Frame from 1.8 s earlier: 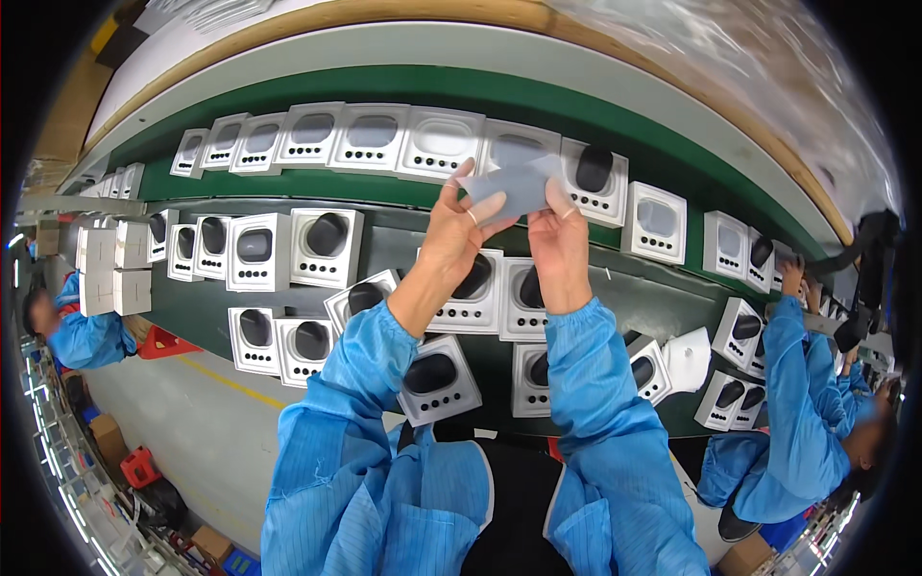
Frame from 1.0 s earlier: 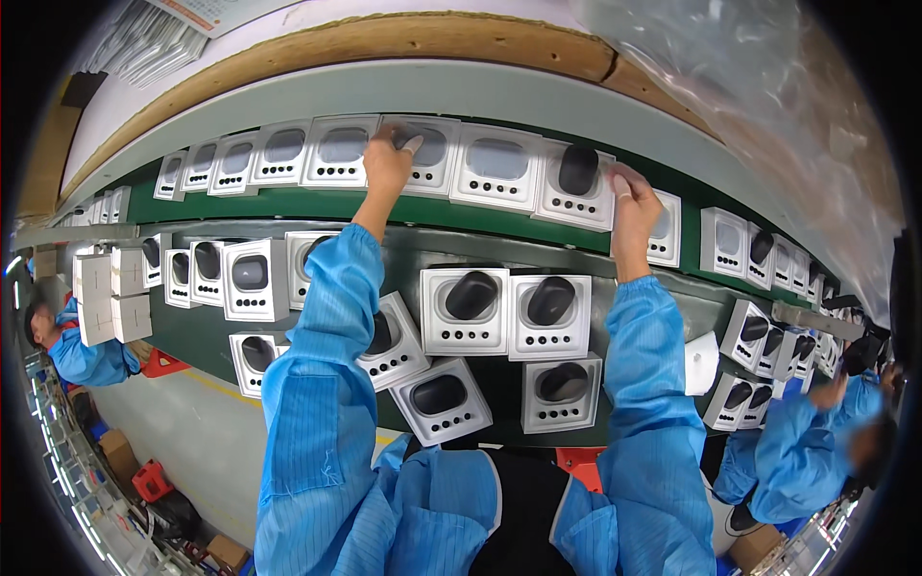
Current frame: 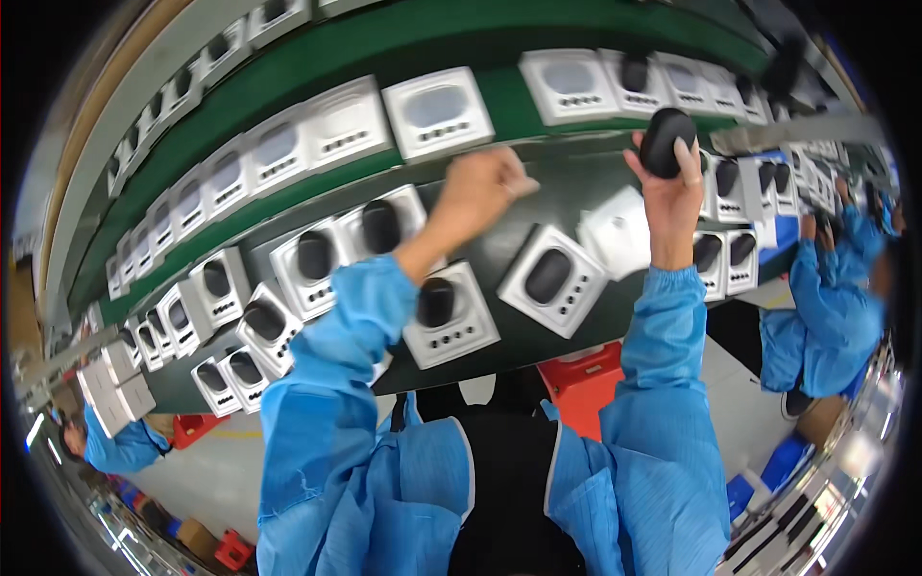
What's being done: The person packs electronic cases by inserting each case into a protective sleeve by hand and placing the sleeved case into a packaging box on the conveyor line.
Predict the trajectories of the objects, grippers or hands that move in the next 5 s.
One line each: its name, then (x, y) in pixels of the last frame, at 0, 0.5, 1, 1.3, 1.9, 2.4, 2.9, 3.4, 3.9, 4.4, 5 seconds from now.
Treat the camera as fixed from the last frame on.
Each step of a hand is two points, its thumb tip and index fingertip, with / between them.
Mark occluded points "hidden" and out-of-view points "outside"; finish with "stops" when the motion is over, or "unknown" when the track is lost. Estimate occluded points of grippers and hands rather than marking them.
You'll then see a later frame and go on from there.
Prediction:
black oval case: (667, 141) (712, 229) (654, 185) (627, 181) (614, 188) (657, 163) (695, 172) (644, 210) (425, 135) (149, 187) (228, 160)
translucent protective sleeve: hidden (614, 204) (575, 194) (583, 192) (592, 192) (621, 182) (657, 205) (629, 210) (426, 134) (137, 190) (225, 161)
left hand: (514, 181)/(503, 173) (569, 200)/(563, 192) (540, 192)/(542, 187) (541, 191)/(540, 189) (550, 194)/(547, 185) (584, 181)/(573, 172) (628, 173)/(625, 171) (618, 158)/(614, 154) (415, 157)/(385, 136) (218, 167)/(188, 140) (246, 168)/(235, 162)
right hand: (673, 143)/(667, 118) (704, 229)/(703, 202) (631, 191)/(634, 164) (598, 190)/(606, 165) (583, 188)/(580, 171) (613, 166)/(618, 129) (642, 201)/(655, 130) (627, 177)/(622, 150) (486, 108)/(489, 96) (382, 115)/(377, 107) (511, 80)/(507, 71)

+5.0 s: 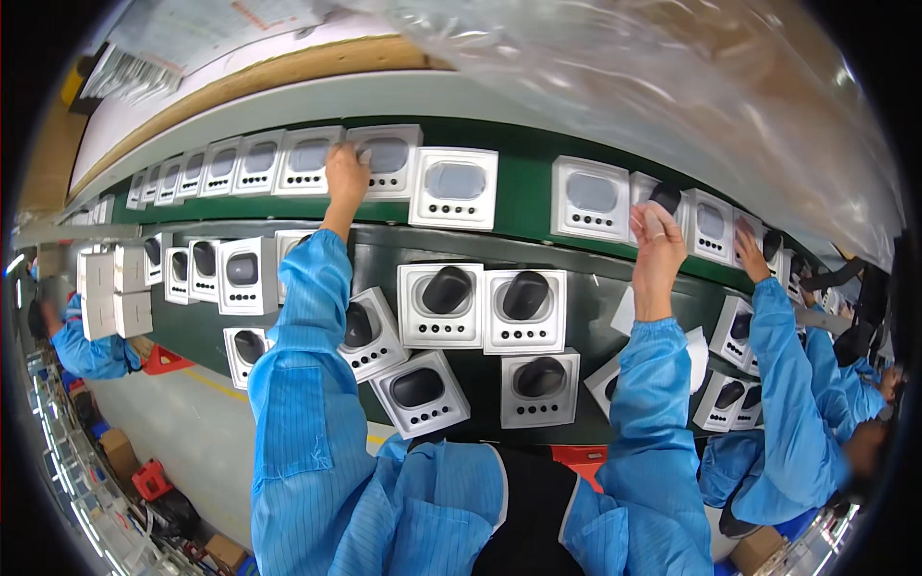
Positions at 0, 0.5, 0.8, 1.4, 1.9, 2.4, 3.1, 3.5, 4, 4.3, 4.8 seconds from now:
black oval case: (382, 154) (365, 158) (367, 173) stops
black oval case: (664, 199) (649, 199) (662, 198) (717, 373) (691, 323) (684, 323) (719, 332) (765, 357) (745, 349) (715, 315) (583, 176)
translucent protective sleeve: (382, 154) (365, 158) (367, 173) stops
translucent protective sleeve: (627, 312) (627, 312) (627, 312) (631, 312) (638, 313) (645, 317) (675, 331) (732, 368) (738, 345) (709, 311) (579, 175)
left hand: (362, 157)/(354, 145) (343, 166)/(342, 155) (333, 160)/(336, 148) (642, 319)/(645, 311) (637, 309)/(633, 306) (636, 312)/(634, 310) (662, 320)/(660, 296) (707, 330)/(695, 324) (709, 304)/(695, 265) (657, 291)/(625, 253) (537, 170)/(519, 118)
right hand: (650, 214)/(649, 203) (638, 206)/(661, 184) (656, 200)/(678, 187) (712, 372)/(717, 350) (675, 325)/(686, 307) (669, 322)/(676, 306) (691, 319)/(697, 298) (703, 358)/(726, 305) (705, 317)/(708, 297) (694, 283)/(684, 267) (657, 238)/(643, 220)

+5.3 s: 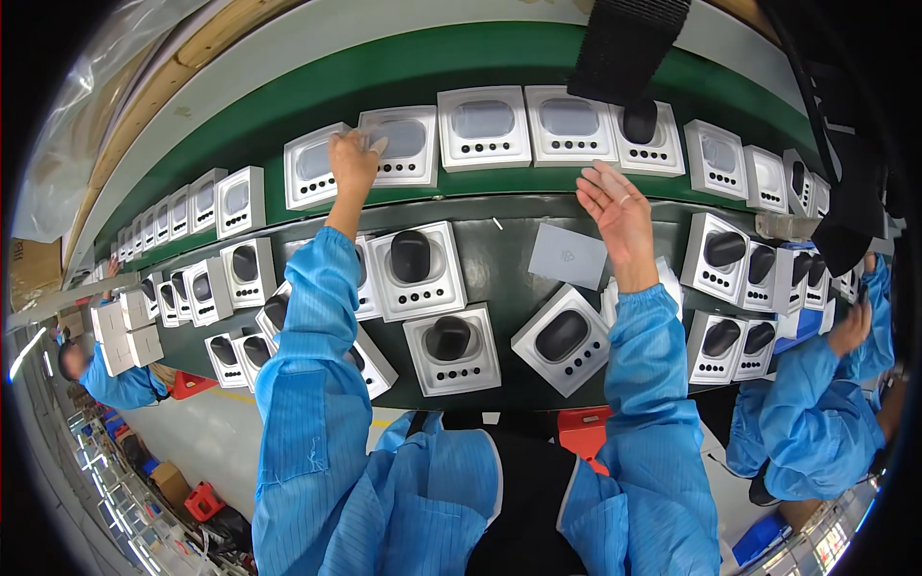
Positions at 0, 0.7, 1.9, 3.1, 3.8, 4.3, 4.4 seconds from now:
black oval case: (396, 138) (384, 162) stops
black oval case: (638, 121) (629, 108) (597, 253) (657, 243) (680, 251) stops
translucent protective sleeve: (396, 138) (384, 162) stops
translucent protective sleeve: (568, 255) (568, 255) (575, 253) (644, 282) (667, 281) (683, 298) (684, 289)
left hand: (384, 143)/(369, 132) (482, 172)/(475, 162) (577, 257)/(573, 248) (641, 258)/(637, 250) (663, 263)/(656, 243) (655, 263)/(655, 248) (660, 253)/(660, 240)
right hand: (610, 176)/(598, 164) (622, 119)/(651, 101) (612, 266)/(619, 242) (655, 287)/(687, 217) (675, 283)/(704, 229) (677, 285)/(690, 227) (670, 281)/(685, 229)

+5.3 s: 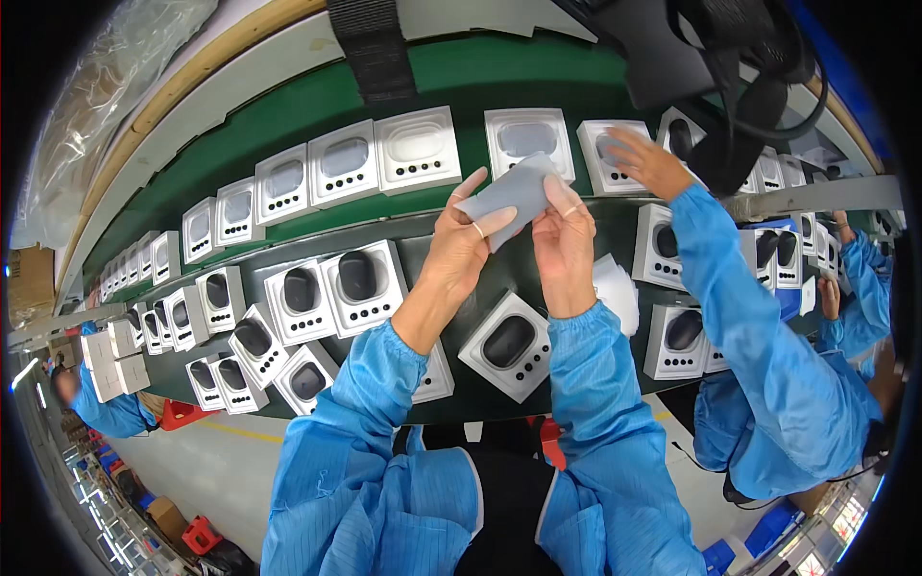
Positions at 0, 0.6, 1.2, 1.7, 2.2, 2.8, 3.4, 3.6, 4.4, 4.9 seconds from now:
black oval case: (511, 197) (459, 149) (414, 145) (401, 147) (537, 161) stops
black oval case: (680, 138) (680, 138) (680, 138) (680, 138) (680, 138) (647, 145) (673, 165) (659, 234) (622, 246) (655, 234)
translucent protective sleeve: (511, 197) (459, 149) (414, 145) (401, 147) (537, 161) stops
translucent protective sleeve: hidden hidden hidden hidden (611, 282) (565, 245) (556, 247) (561, 247) (567, 248) (600, 254)
left hand: (509, 209)/(488, 175) (418, 145)/(385, 113) (396, 145)/(380, 123) (359, 148)/(367, 135) (610, 280)/(601, 271) (558, 241)/(556, 236) (550, 241)/(548, 239) (552, 243)/(551, 242) (563, 241)/(560, 228) (604, 253)/(598, 242)
right hand: (552, 182)/(551, 172) (498, 148)/(504, 138) (432, 178)/(438, 163) (508, 204)/(509, 184) (673, 260)/(669, 249) (638, 143)/(650, 132) (640, 160)/(650, 143) (628, 229)/(627, 206) (591, 253)/(595, 228) (622, 240)/(626, 212)

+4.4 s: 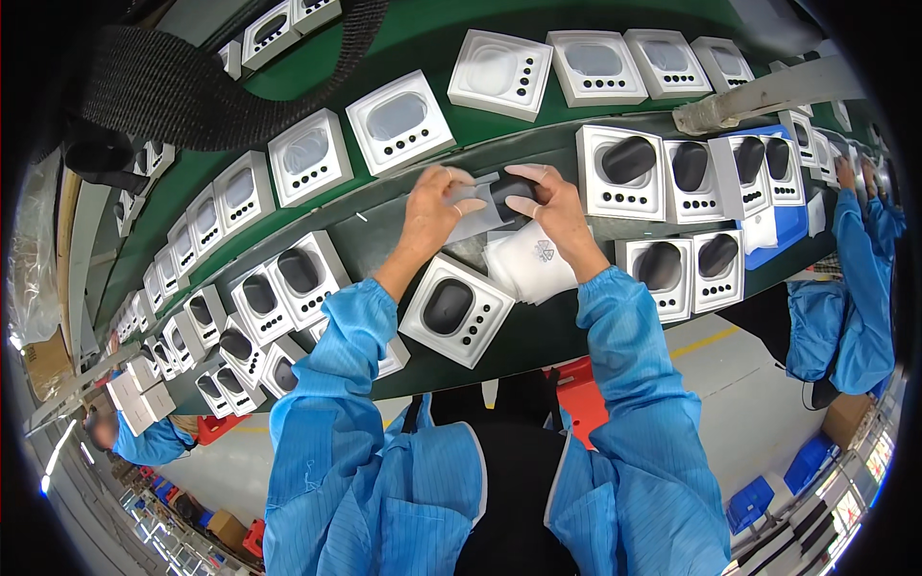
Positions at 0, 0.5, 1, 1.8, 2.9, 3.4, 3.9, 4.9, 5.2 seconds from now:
black oval case: (513, 196) (513, 179) (510, 179) (500, 165) hidden hidden (301, 158) stops
black oval case: (628, 158) (628, 158) (628, 158) (628, 158) (628, 158) (628, 158) (632, 162) (535, 200) (522, 203)
translucent protective sleeve: (473, 206) (479, 214) (487, 217) (499, 161) hidden hidden (301, 158) stops
left hand: (474, 197)/(467, 183) (492, 209)/(493, 194) (496, 197)/(501, 185) (506, 154)/(491, 119) (409, 95)/(407, 75) (373, 121)/(372, 100) (469, 184)/(462, 174) (477, 203)/(473, 199) (475, 205)/(471, 202)
right hand: (507, 204)/(510, 172) (516, 186)/(518, 149) (517, 216)/(524, 144) (531, 153)/(530, 142) (448, 126)/(437, 87) (429, 136)/(419, 88) (636, 166)/(648, 145) (543, 202)/(549, 171) (533, 200)/(524, 179)

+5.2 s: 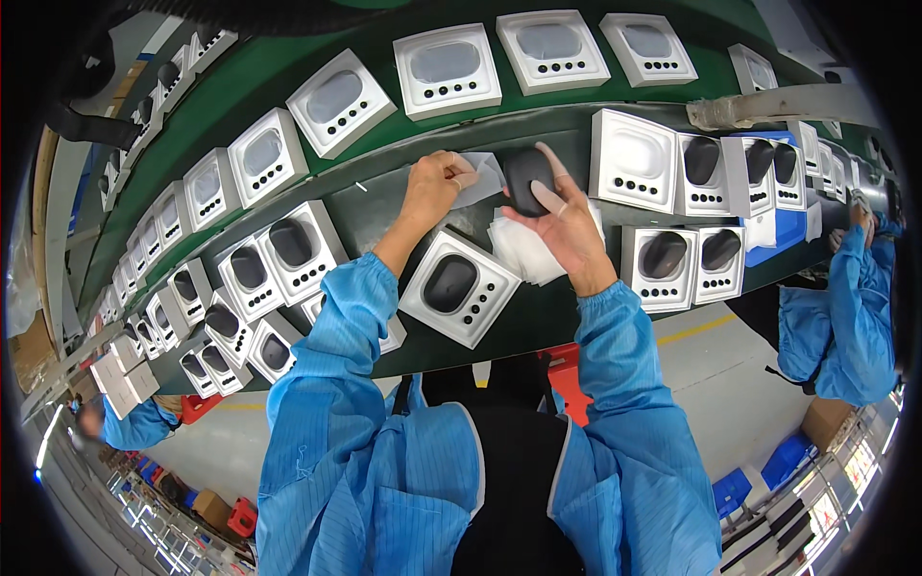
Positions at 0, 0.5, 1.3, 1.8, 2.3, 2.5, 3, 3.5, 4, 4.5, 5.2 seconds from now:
black oval case: (529, 180) (524, 167) (514, 179) (522, 139) (520, 165) (532, 169) (582, 136) (650, 144) (637, 151) (632, 148) (569, 49)
translucent protective sleeve: (474, 179) (476, 177) (469, 187) (481, 184) (514, 176) (534, 165) (587, 136) (662, 141) (643, 151) (632, 148) (572, 48)
white packaging box: (634, 160) (634, 160) (634, 160) (634, 160) (634, 160) (634, 160) (634, 160) (634, 160) (627, 162) (625, 158) (565, 59)
white packaging box with sleeved case: (648, 50) (648, 50) (648, 50) (648, 50) (648, 50) (648, 50) (648, 50) (648, 50) (648, 50) (649, 43) (522, 51)
left hand: (474, 179)/(470, 175) (473, 180)/(472, 173) (478, 175)/(472, 155) (498, 155)/(498, 147) (534, 137)/(534, 130) (570, 133)/(568, 117) (573, 148)/(541, 103) (651, 145)/(678, 121) (629, 151)/(625, 128) (590, 101)/(579, 94) (467, 96)/(472, 90)
right hand: (541, 178)/(531, 155) (522, 184)/(539, 147) (515, 176)/(520, 154) (514, 174)/(538, 105) (523, 187)/(538, 123) (546, 168)/(556, 127) (631, 141)/(620, 128) (659, 213)/(682, 187) (669, 209)/(669, 202) (671, 209)/(670, 211) (622, 95)/(614, 87)

